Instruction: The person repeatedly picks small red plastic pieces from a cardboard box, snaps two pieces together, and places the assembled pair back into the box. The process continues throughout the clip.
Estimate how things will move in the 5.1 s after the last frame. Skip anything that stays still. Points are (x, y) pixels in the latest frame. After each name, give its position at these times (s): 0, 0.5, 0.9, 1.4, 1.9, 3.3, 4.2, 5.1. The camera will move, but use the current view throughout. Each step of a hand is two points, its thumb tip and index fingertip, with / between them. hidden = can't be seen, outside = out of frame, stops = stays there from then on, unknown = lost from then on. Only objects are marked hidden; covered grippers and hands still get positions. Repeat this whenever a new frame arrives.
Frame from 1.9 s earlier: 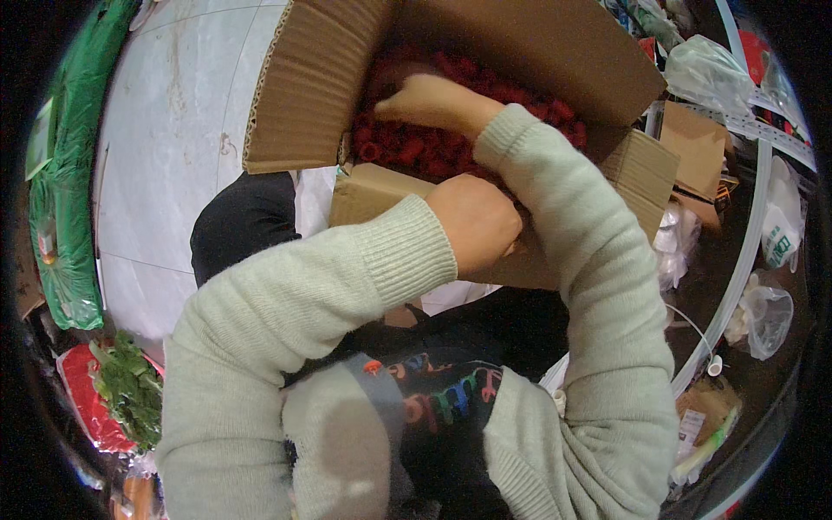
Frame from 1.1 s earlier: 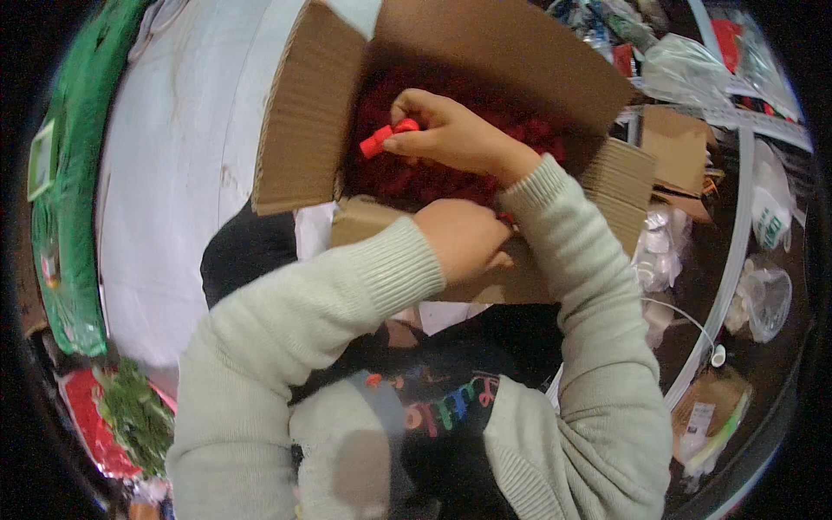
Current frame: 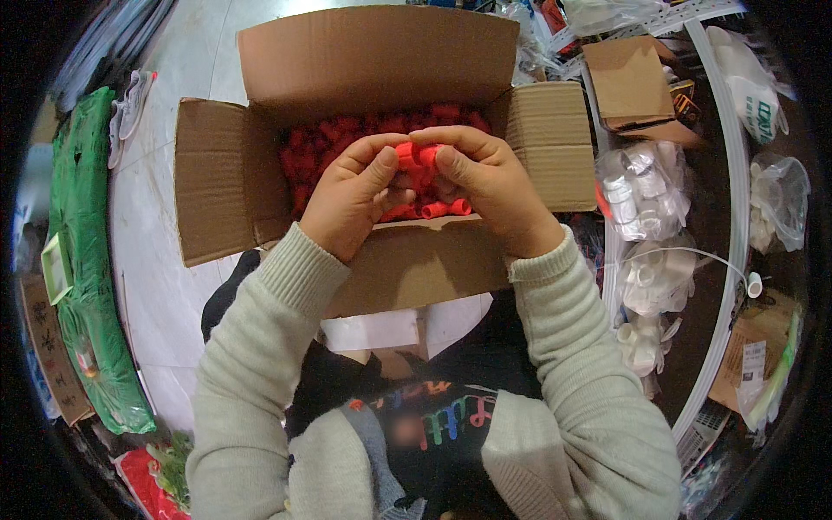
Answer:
red plastic pipe coupling: (404, 157) (410, 161) (407, 156) (407, 154) (398, 152) (397, 151) (392, 149) (387, 143)
red threaded plastic insert: (430, 157) (426, 158) (424, 152) (422, 149) (420, 144) (421, 147) (409, 144) (406, 138)
left hand: (388, 146)/(404, 139) (391, 147)/(410, 146) (386, 142)/(407, 143) (386, 140)/(404, 142) (394, 145)/(400, 138) (395, 145)/(401, 134) (390, 146)/(394, 128) (380, 140)/(388, 122)
right hand: (438, 154)/(415, 142) (432, 142)/(423, 140) (426, 147)/(417, 128) (422, 164)/(414, 124) (420, 161)/(423, 131) (421, 164)/(423, 132) (446, 146)/(421, 128) (432, 154)/(419, 123)

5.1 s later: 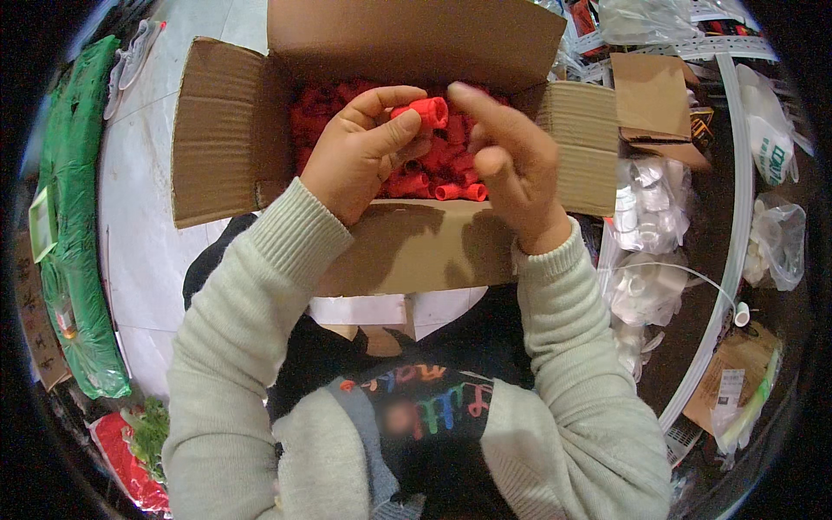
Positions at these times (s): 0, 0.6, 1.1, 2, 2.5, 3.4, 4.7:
red threaded plastic insert: hidden (491, 107) (510, 80) (491, 135) (465, 116) (442, 120) (421, 103)
red plastic pipe coupling: hidden hidden hidden (379, 117) (377, 101) (409, 123) (394, 98)
left hand: (413, 110)/(421, 93) (447, 181)/(450, 147) (303, 129)/(301, 122) (388, 127)/(390, 106) (359, 74)/(401, 87) (420, 127)/(420, 108) (403, 112)/(401, 84)
right hand: (474, 134)/(456, 99) (485, 105)/(484, 80) (514, 77)/(502, 67) (499, 144)/(485, 117) (471, 124)/(462, 97) (448, 134)/(449, 103) (472, 156)/(420, 147)

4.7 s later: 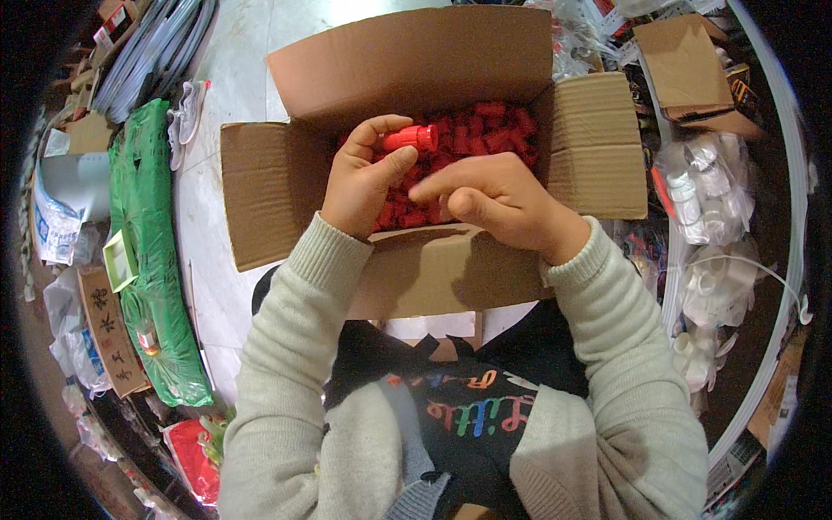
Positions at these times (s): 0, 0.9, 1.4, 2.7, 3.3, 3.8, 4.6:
red threaded plastic insert: hidden hidden (391, 150) (452, 125) (445, 157) (441, 149) (443, 142)
red plastic pipe coupling: hidden hidden hidden hidden (419, 164) (423, 153) (415, 143)
left hand: (412, 150)/(408, 123) (409, 150)/(407, 122) (355, 109)/(407, 113) (409, 190)/(411, 175) (424, 170)/(432, 148) (412, 152)/(428, 153) (423, 159)/(426, 125)
right hand: (453, 191)/(426, 183) (444, 147)/(435, 108) (453, 151)/(453, 132) (444, 139)/(463, 108) (450, 172)/(449, 144) (444, 171)/(434, 136) (434, 206)/(440, 179)

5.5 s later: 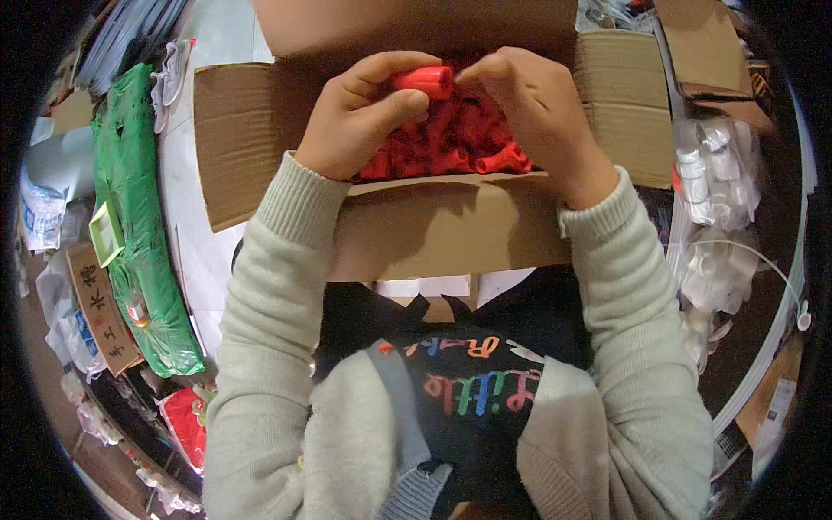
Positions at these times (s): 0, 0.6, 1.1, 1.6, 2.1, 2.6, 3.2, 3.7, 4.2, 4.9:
red plastic pipe coupling: hidden hidden hidden hidden hidden (371, 92) (375, 74) (432, 89) (463, 80) (444, 68)
red threaded plastic insert: hidden hidden hidden hidden hidden hidden (462, 87) (487, 89) (486, 79) (467, 66)
left hand: (427, 94)/(434, 62) (302, 31)/(315, 23) (240, 39)/(259, 35) (209, 62)/(225, 57) (222, 55)/(241, 54) (279, 48)/(291, 46) (358, 59)/(374, 68) (403, 70)/(424, 85) (438, 62)/(464, 84) (422, 54)/(439, 63)
right hand: (468, 93)/(460, 70) (498, 119)/(507, 99) (410, 147)/(389, 151) (419, 156)/(405, 156) (397, 138)/(401, 129) (375, 113)/(381, 95) (450, 90)/(432, 68) (473, 104)/(479, 74) (469, 103)/(490, 68) (470, 85)/(471, 50)

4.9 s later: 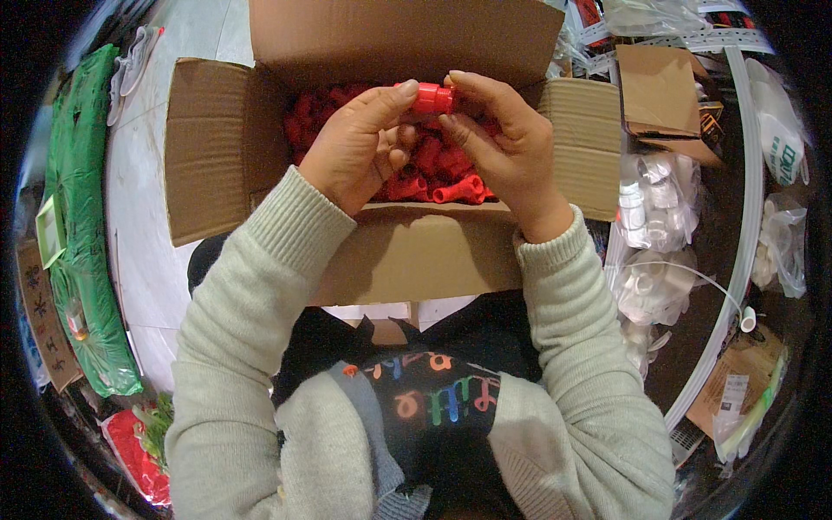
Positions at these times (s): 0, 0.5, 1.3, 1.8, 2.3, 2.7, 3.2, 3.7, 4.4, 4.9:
red plastic pipe coupling: (422, 99) (422, 100) (415, 95) (413, 93) (416, 108) (459, 95) hidden hidden hidden hidden
red threaded plastic insert: (446, 100) (452, 110) (438, 99) (435, 96) (433, 116) (477, 102) hidden hidden hidden hidden
red plastic pipe coupling: hidden hidden hidden hidden hidden hidden hidden hidden (405, 129) (393, 112)
left hand: (405, 83)/(417, 93) (409, 96)/(423, 86) (394, 85)/(418, 82) (391, 82)/(414, 79) (397, 92)/(409, 94) (363, 158)/(364, 155) (339, 174)/(336, 158) (378, 143)/(362, 124) (411, 149)/(403, 117) (398, 123)/(402, 105)
right hand: (445, 119)/(453, 85) (453, 111)/(453, 114) (471, 128)/(452, 86) (455, 112)/(454, 75) (413, 141)/(426, 77) (461, 115)/(471, 92) (454, 123)/(458, 99) (423, 131)/(414, 114) (439, 105)/(423, 78) (424, 120)/(413, 90)

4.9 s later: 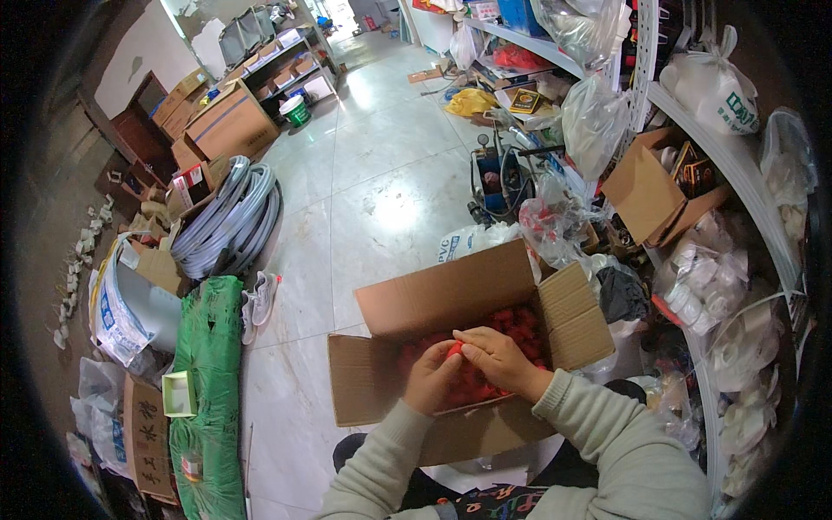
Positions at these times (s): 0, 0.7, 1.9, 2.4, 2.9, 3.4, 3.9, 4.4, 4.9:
left hand: (457, 356)/(459, 343) (453, 347)/(468, 351) (447, 343)/(456, 349) (443, 338)/(458, 356) (457, 344)/(462, 342) (460, 345)/(461, 334) (459, 350)/(459, 337) (458, 352)/(458, 339) (452, 344)/(463, 346)

